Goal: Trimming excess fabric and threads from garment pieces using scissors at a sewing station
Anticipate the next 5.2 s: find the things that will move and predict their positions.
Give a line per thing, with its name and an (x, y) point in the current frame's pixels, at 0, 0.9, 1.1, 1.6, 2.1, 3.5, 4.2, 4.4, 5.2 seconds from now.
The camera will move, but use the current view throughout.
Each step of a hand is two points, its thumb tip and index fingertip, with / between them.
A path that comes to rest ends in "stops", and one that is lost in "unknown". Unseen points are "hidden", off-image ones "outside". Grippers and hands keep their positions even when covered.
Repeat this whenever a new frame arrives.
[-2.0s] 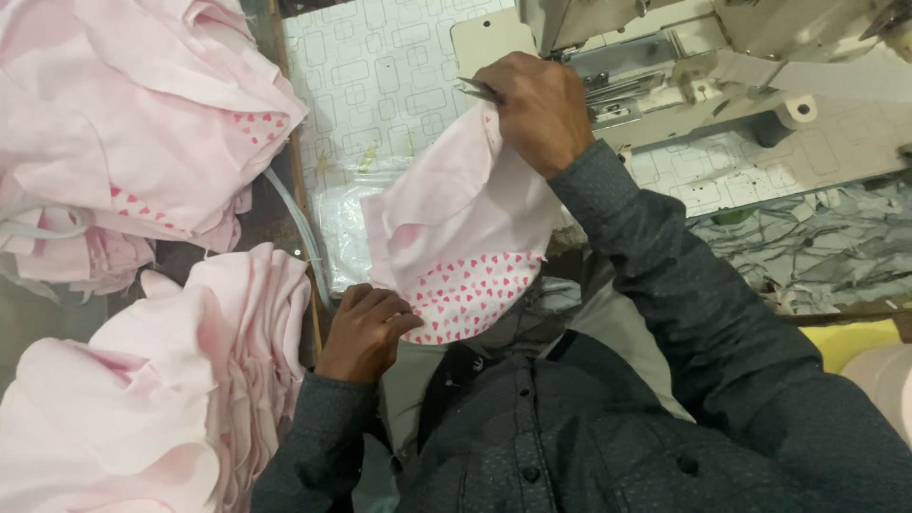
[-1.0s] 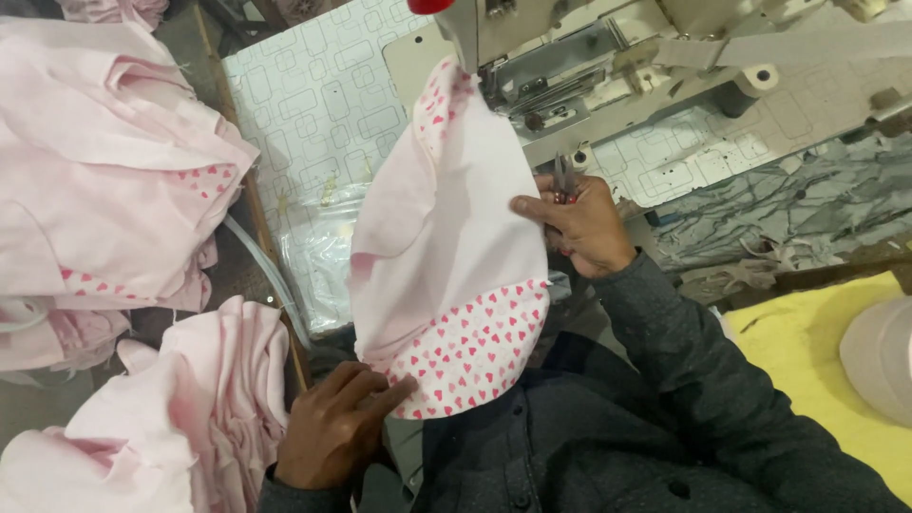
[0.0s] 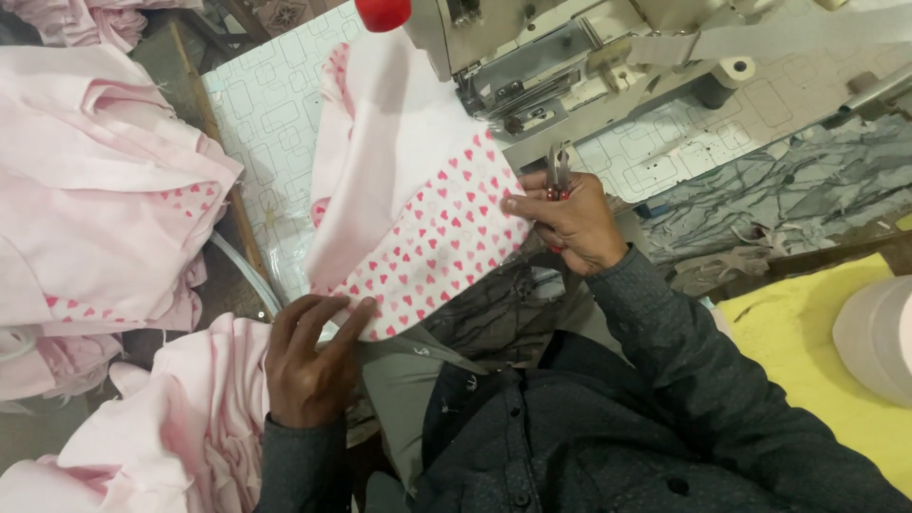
pink heart-print garment piece: (410, 192) (403, 166) (427, 177) (407, 151) (414, 160) (420, 191) (434, 231) (447, 206) (476, 219)
red-handled thread snips: (557, 177) (526, 164) (551, 149) (541, 149) (527, 160) (502, 226) (588, 205) (502, 185) (555, 142)
left hand: (335, 316)/(367, 302) (409, 304)/(437, 290) (495, 282)/(511, 271) (498, 189)/(504, 182) (422, 248)/(420, 245) (434, 312)/(430, 298) (478, 344)/(488, 345) (523, 320)/(514, 299) (453, 159)/(458, 130)
right hand: (508, 205)/(519, 193) (478, 167)/(483, 175) (500, 152)/(523, 152) (490, 146)/(531, 144) (477, 173)/(505, 155) (478, 233)/(470, 226) (536, 202)/(538, 196) (478, 208)/(498, 195) (512, 177)/(516, 160)

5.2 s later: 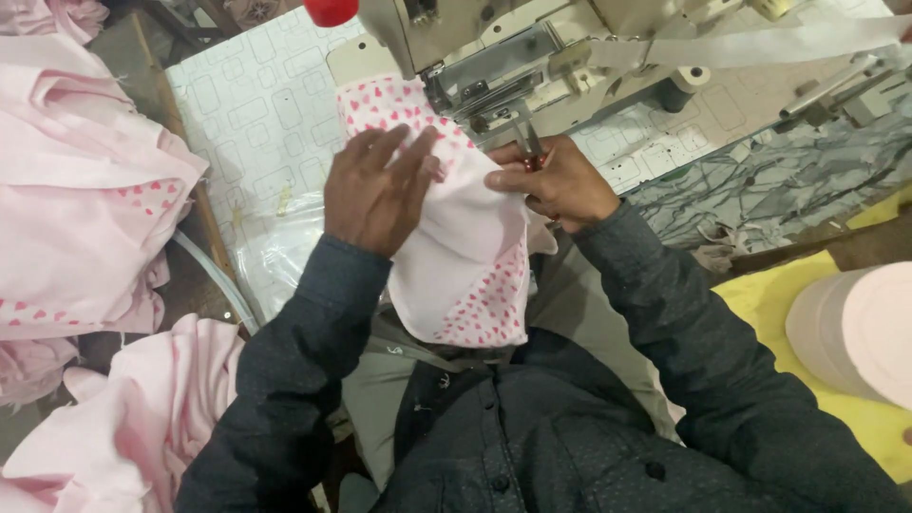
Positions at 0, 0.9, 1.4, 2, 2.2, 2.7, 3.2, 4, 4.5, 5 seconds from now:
pink heart-print garment piece: (453, 221) (425, 183) (416, 173) (387, 152) (374, 128) (403, 151) (403, 137) (384, 125) (376, 116) (363, 102)
red-handled thread snips: (530, 145) (513, 154) (500, 166) (535, 153) (527, 150) (474, 203) (511, 164) (521, 159) (517, 153) (493, 174)
left hand: (430, 162)/(434, 132) (391, 135)/(402, 100) (384, 188)/(435, 174) (415, 148)/(387, 154) (352, 124)/(316, 140) (431, 173)/(455, 131) (443, 202)/(453, 120) (445, 177)/(440, 143) (447, 168)/(446, 137) (438, 157)/(436, 134)
right hand: (488, 180)/(492, 162) (469, 179)/(479, 173) (460, 178)/(484, 182) (476, 166)/(508, 167) (467, 149)/(502, 158) (432, 207)/(451, 216) (465, 166)/(470, 168) (466, 168)/(473, 160) (463, 154)/(470, 157) (443, 174)/(445, 181)

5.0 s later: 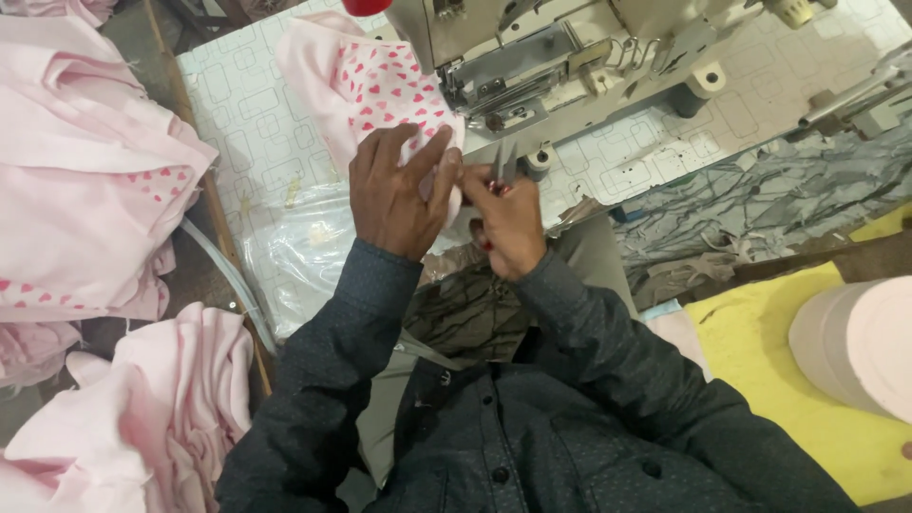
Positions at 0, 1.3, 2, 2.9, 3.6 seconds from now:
pink heart-print garment piece: (373, 97) (353, 53) (358, 51) (380, 83) (366, 122)
red-handled thread snips: (500, 174) (504, 291) (467, 220) (468, 230) (452, 115)
left hand: (446, 155)/(445, 132) (401, 98)/(417, 92) (407, 101)/(405, 84) (398, 55)/(397, 42) (405, 78)/(405, 83)
right hand: (451, 171)/(452, 179) (477, 307)/(478, 313) (448, 235)/(441, 195) (452, 246)/(446, 206) (450, 127)/(455, 93)

